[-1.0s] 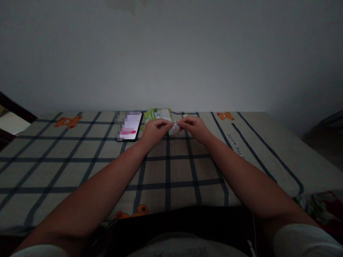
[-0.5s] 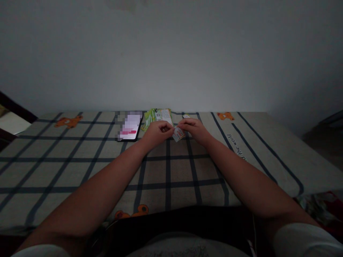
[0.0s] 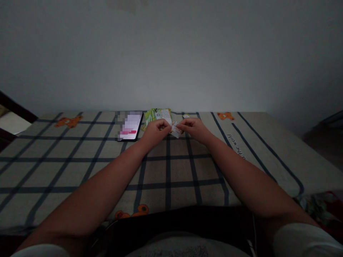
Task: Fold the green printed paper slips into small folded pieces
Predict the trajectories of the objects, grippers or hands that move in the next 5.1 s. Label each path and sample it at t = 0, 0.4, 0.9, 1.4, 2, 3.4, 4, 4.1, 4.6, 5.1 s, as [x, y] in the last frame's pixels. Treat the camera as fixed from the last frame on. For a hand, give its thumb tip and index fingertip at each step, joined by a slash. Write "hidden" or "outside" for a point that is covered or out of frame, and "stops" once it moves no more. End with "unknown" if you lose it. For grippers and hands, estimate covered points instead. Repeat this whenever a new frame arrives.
green and white printed paper slip: [175, 130] [174, 129] [173, 129] [177, 127] [173, 122] [173, 116] stops
left hand: [173, 128]/[170, 131] [173, 124]/[172, 127] [171, 121]/[170, 128] [172, 124]/[174, 123] [172, 121]/[170, 125] [164, 117]/[160, 108] [167, 119]/[168, 113] [170, 120]/[169, 116] [168, 118]/[161, 111] [171, 120]/[170, 119]
right hand: [176, 126]/[178, 130] [175, 126]/[176, 129] [177, 124]/[176, 129] [180, 120]/[179, 125] [178, 123]/[177, 126] [183, 117]/[187, 114] [184, 118]/[182, 115] [184, 117]/[182, 116] [182, 117]/[184, 113] [181, 118]/[184, 108]

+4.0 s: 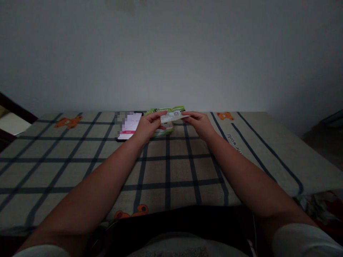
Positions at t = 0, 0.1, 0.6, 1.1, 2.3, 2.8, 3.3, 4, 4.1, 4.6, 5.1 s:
green and white printed paper slip: [173, 115] [172, 114] [173, 113] [172, 115] [174, 122] [176, 120] [174, 125] [171, 123] [172, 125] [175, 128] [175, 127]
left hand: [167, 119]/[167, 113] [169, 120]/[168, 116] [167, 118]/[161, 111] [171, 120]/[170, 119] [173, 129]/[173, 130] [170, 120]/[171, 125] [170, 122]/[171, 119] [169, 118]/[167, 119] [169, 120]/[167, 120] [171, 124]/[170, 123] [173, 125]/[173, 122]
right hand: [183, 118]/[181, 115] [183, 117]/[181, 116] [182, 117]/[183, 113] [180, 118]/[183, 108] [176, 127]/[175, 126] [176, 124]/[177, 122] [179, 122]/[179, 120] [176, 125]/[178, 125] [175, 127]/[176, 126] [174, 128]/[175, 129] [174, 128]/[173, 127]

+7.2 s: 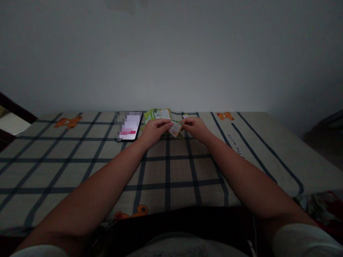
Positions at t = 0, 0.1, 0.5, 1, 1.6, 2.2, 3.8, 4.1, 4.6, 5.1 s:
left hand: [174, 125]/[174, 124] [173, 124]/[174, 123] [175, 125]/[175, 125] [171, 123]/[172, 124] [174, 125]/[173, 128] [175, 129]/[175, 129] [176, 127]/[174, 123] [174, 123]/[168, 131] [172, 120]/[171, 122] [176, 127]/[172, 130]
right hand: [177, 125]/[177, 128] [177, 126]/[176, 127] [177, 126]/[179, 129] [179, 121]/[179, 128] [179, 123]/[180, 127] [180, 123]/[183, 125] [176, 125]/[177, 129] [176, 125]/[177, 120] [177, 123]/[176, 125] [177, 124]/[179, 124]

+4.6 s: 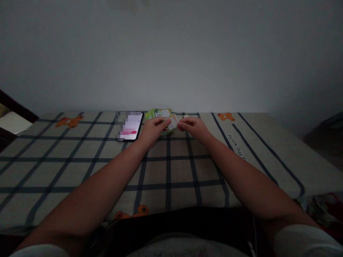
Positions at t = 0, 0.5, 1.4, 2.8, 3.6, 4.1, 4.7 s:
green and white printed paper slip: [173, 123] [175, 126] [175, 130] stops
left hand: [172, 120]/[172, 122] [177, 127]/[173, 130] [176, 125]/[173, 123] stops

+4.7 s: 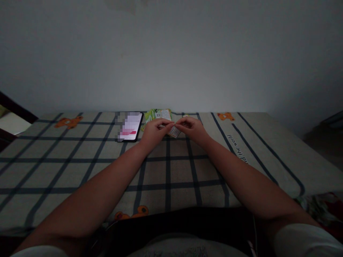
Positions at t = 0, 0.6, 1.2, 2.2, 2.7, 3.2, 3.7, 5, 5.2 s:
green and white printed paper slip: [174, 131] [175, 129] [172, 125] [172, 125] [174, 123] [173, 125] [172, 128] [174, 126] [173, 125]
right hand: [175, 126]/[176, 126] [175, 126]/[176, 126] [174, 129]/[179, 134] [175, 125]/[178, 133] [177, 125]/[180, 134] [176, 127]/[181, 136] [175, 129]/[180, 137] [176, 126]/[178, 131] [177, 124]/[177, 127]

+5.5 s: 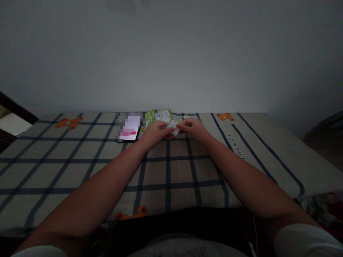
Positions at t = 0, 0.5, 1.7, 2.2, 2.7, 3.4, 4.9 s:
left hand: [177, 129]/[174, 130] [174, 124]/[173, 131] [171, 123]/[169, 126] [171, 121]/[170, 122] [171, 123]/[170, 127] [171, 122]/[170, 127] [176, 129]/[174, 129]
right hand: [175, 126]/[179, 130] [175, 128]/[178, 129] [175, 129]/[178, 129] [177, 123]/[179, 128] [177, 126]/[174, 119] [174, 134]/[171, 129] [177, 127]/[174, 125]

